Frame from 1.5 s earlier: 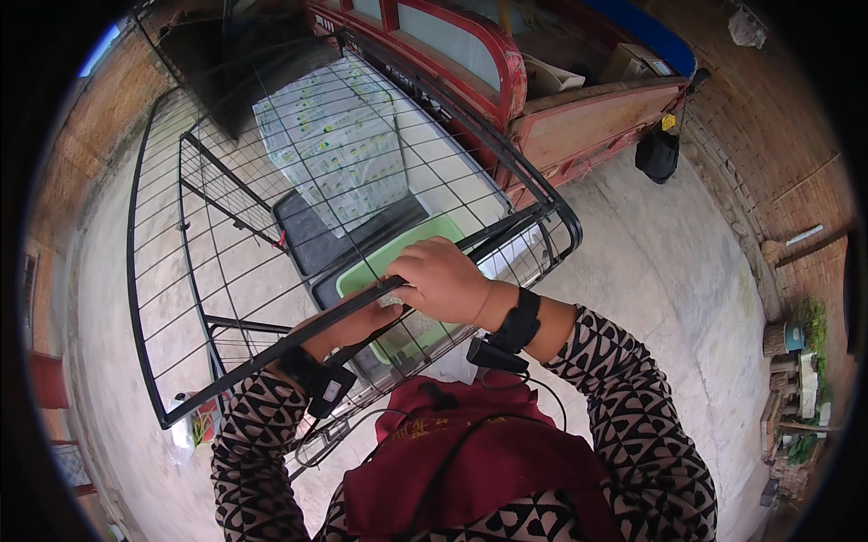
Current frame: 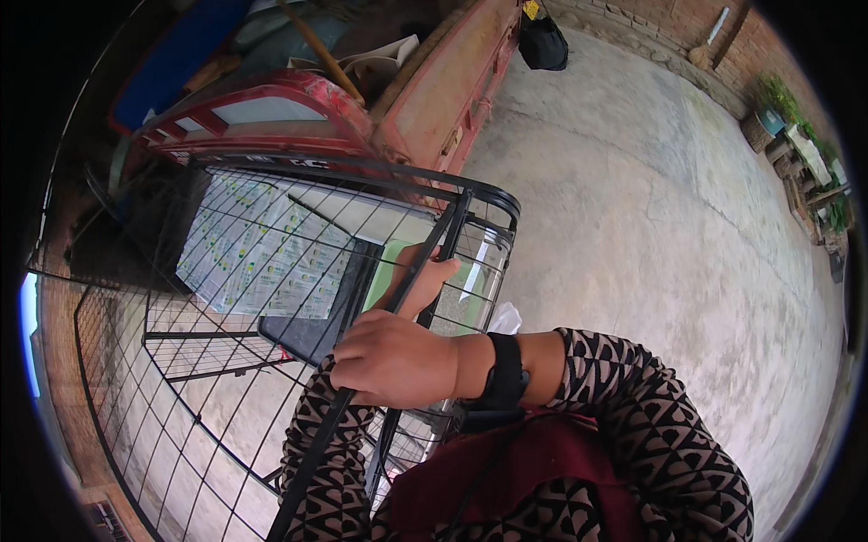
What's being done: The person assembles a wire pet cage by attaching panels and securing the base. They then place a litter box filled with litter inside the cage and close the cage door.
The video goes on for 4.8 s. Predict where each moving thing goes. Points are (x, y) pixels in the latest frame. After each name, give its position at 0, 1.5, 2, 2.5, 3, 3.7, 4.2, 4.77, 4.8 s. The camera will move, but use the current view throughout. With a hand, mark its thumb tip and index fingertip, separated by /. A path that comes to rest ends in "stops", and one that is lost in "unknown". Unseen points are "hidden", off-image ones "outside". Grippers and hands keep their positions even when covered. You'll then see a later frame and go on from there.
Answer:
black wire cage lid panel: (237, 318) (244, 370) (251, 364) (244, 364) (200, 367) (230, 306) (232, 307) (235, 313) (236, 313)
left hand: (457, 264)/(452, 264) (352, 522)/(357, 518) outside outside (194, 495)/(189, 490) (171, 430)/(161, 424) (175, 429)/(164, 420) (175, 438)/(174, 424) (175, 438)/(174, 424)
right hand: (364, 398)/(355, 382) (374, 420)/(359, 407) (388, 427)/(375, 414) (385, 450)/(382, 436) (256, 513)/(256, 505) (263, 476)/(242, 464) (266, 475)/(247, 464) stops

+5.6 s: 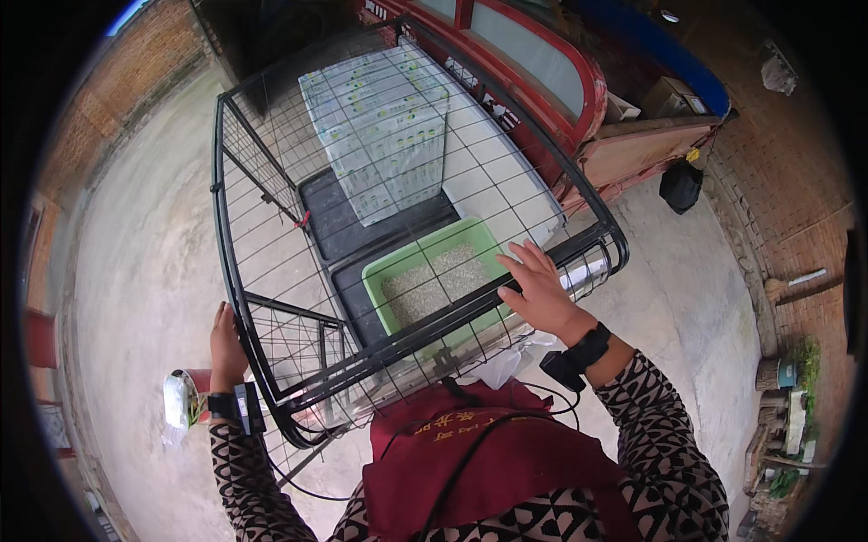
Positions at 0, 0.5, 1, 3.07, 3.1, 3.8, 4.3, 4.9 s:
left hand: (231, 311)/(232, 301) (263, 395)/(276, 396) (262, 390)/(278, 386) (579, 441)/(594, 419) (584, 444)/(599, 422) (600, 493)/(601, 467) (687, 416)/(687, 399) (728, 353)/(728, 344)
right hand: (504, 289)/(501, 258) (568, 274)/(566, 257) (577, 354)/(573, 355) (634, 314)/(631, 318) (634, 318)/(630, 322) (661, 362)/(664, 370) (722, 332)/(722, 339) (740, 318)/(739, 319)

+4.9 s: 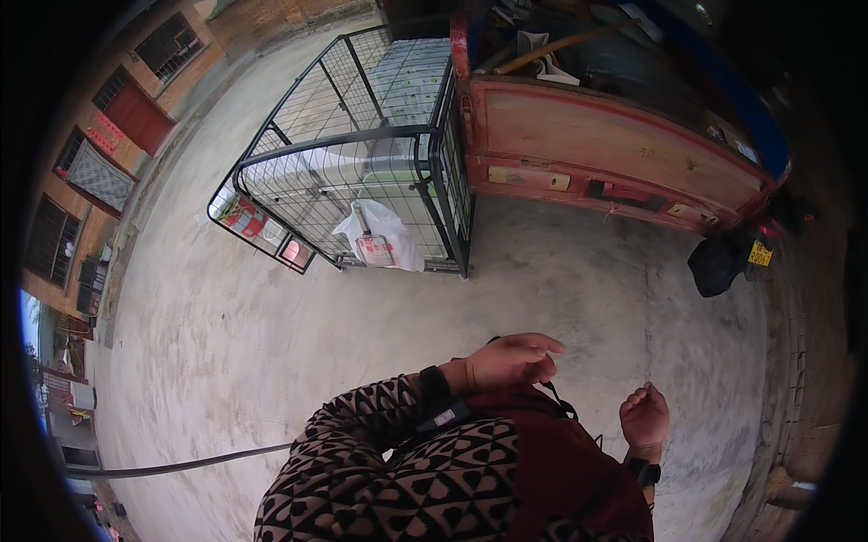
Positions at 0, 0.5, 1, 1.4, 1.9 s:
left hand: (540, 354)/(559, 351) (612, 233)/(627, 240) (647, 226)/(658, 237) (666, 245)/(674, 243) (618, 250)/(626, 246)
right hand: (654, 388)/(650, 385) (708, 341)/(707, 341) (732, 309)/(730, 309) (719, 295)/(712, 281) (698, 262)/(692, 262)

